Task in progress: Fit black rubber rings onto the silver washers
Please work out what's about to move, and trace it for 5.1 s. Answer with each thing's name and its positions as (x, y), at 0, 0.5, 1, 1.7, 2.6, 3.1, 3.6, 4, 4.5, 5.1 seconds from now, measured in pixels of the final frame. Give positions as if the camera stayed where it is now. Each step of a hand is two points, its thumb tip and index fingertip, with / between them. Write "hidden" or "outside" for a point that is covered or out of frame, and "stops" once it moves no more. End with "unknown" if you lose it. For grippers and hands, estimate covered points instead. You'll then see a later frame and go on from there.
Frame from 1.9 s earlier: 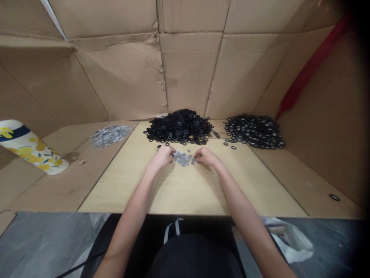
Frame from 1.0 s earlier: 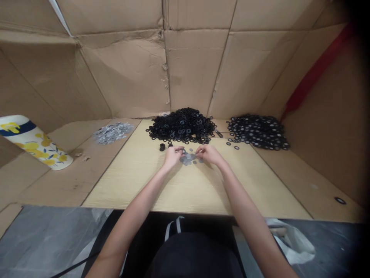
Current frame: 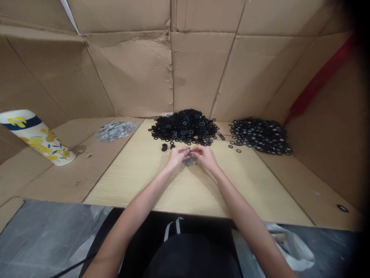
left hand: (191, 151)/(191, 149) (191, 154)/(190, 150) (193, 156)/(193, 149) (197, 157)/(195, 147) (194, 153)/(191, 143) (195, 152)/(193, 147) (194, 151)/(193, 145) (198, 156)/(196, 147) (196, 153)/(193, 145) (192, 150)/(191, 144)
right hand: (192, 153)/(190, 152) (192, 152)/(190, 152) (190, 151)/(194, 146) (192, 152)/(196, 145) (193, 156)/(198, 148) (192, 152)/(197, 145) (194, 147)/(200, 142) (193, 149)/(198, 145) (194, 146)/(203, 143) (192, 150)/(202, 144)

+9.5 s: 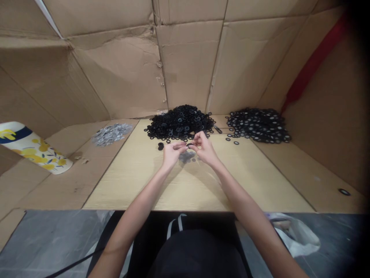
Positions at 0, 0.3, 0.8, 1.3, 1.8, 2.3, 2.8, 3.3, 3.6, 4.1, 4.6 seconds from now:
black rubber ring: (189, 145) (189, 145) (189, 146) (188, 147) (190, 147) (191, 148) (190, 146) (208, 142) (219, 139) stops
silver washer: (189, 145) (189, 145) (189, 146) (188, 147) (190, 147) (191, 148) (190, 146) (208, 142) (219, 139) stops
black rubber ring: hidden hidden hidden hidden hidden hidden hidden (171, 158) (171, 158) (171, 158) (177, 151)
silver washer: hidden hidden hidden hidden hidden hidden hidden (200, 155) (200, 155) (198, 155) (192, 152)
left hand: (189, 148)/(187, 144) (188, 146)/(187, 145) (188, 146)/(186, 144) (186, 146)/(185, 145) (187, 146)/(190, 145) (188, 148)/(189, 147) (185, 147)/(185, 147) (175, 142)/(175, 140) (174, 158)/(174, 152) (174, 156)/(173, 154) (180, 147)/(180, 146)
right hand: (190, 146)/(194, 140) (191, 146)/(193, 141) (189, 146)/(192, 141) (188, 148)/(191, 143) (189, 148)/(190, 142) (191, 150)/(186, 147) (191, 147)/(186, 143) (208, 143)/(204, 141) (210, 145)/(207, 140) (200, 158)/(198, 157) (192, 155)/(191, 155)

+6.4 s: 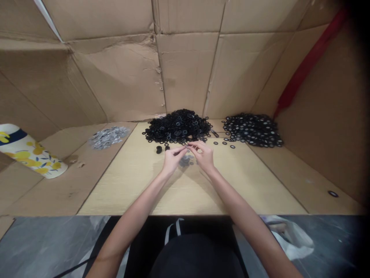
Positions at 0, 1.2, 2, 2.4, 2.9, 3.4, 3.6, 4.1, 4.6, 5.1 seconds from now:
black rubber ring: (187, 147) (185, 148) (183, 147) (182, 153) (183, 151) (174, 154) (176, 154) (182, 152) stops
silver washer: (187, 147) (185, 148) (184, 147) (184, 155) stops
left hand: (188, 150)/(189, 146) (186, 152)/(186, 147) (184, 147)/(183, 151) (184, 151)/(182, 151) (185, 153)/(184, 153) (176, 151)/(177, 146) (179, 153)/(176, 146) (182, 151)/(181, 150) (186, 153)/(185, 149) (186, 153)/(185, 149)
right hand: (189, 146)/(186, 144) (185, 150)/(182, 146) (188, 146)/(187, 140) (186, 158)/(181, 155) (186, 150)/(181, 151) (186, 152)/(184, 151) (185, 152)/(184, 152) (186, 151)/(185, 150) stops

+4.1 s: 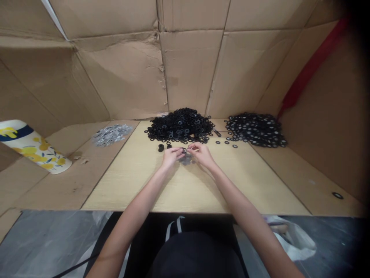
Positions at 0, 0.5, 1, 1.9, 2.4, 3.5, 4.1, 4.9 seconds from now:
left hand: (184, 149)/(184, 149) (188, 151)/(187, 147) (188, 151)/(187, 148) (188, 149)/(188, 147) (190, 153)/(188, 148) (194, 155)/(191, 148) (190, 151)/(183, 144) (188, 147)/(184, 144)
right hand: (188, 149)/(188, 149) (189, 149)/(189, 149) (188, 149)/(189, 150) (188, 151)/(192, 144) (189, 150)/(191, 145) (188, 150)/(194, 145) (190, 150)/(198, 143) (187, 148)/(196, 143)

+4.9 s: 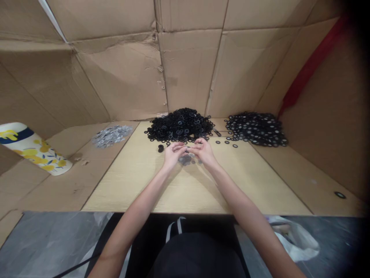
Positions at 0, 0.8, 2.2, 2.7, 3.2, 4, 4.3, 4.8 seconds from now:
right hand: (187, 149)/(196, 143) (195, 140)/(194, 144) (192, 146)/(192, 142) (192, 146)/(192, 141) (194, 144)/(193, 140) (191, 145)/(193, 142) (192, 143)/(194, 141) (196, 139)/(194, 140)

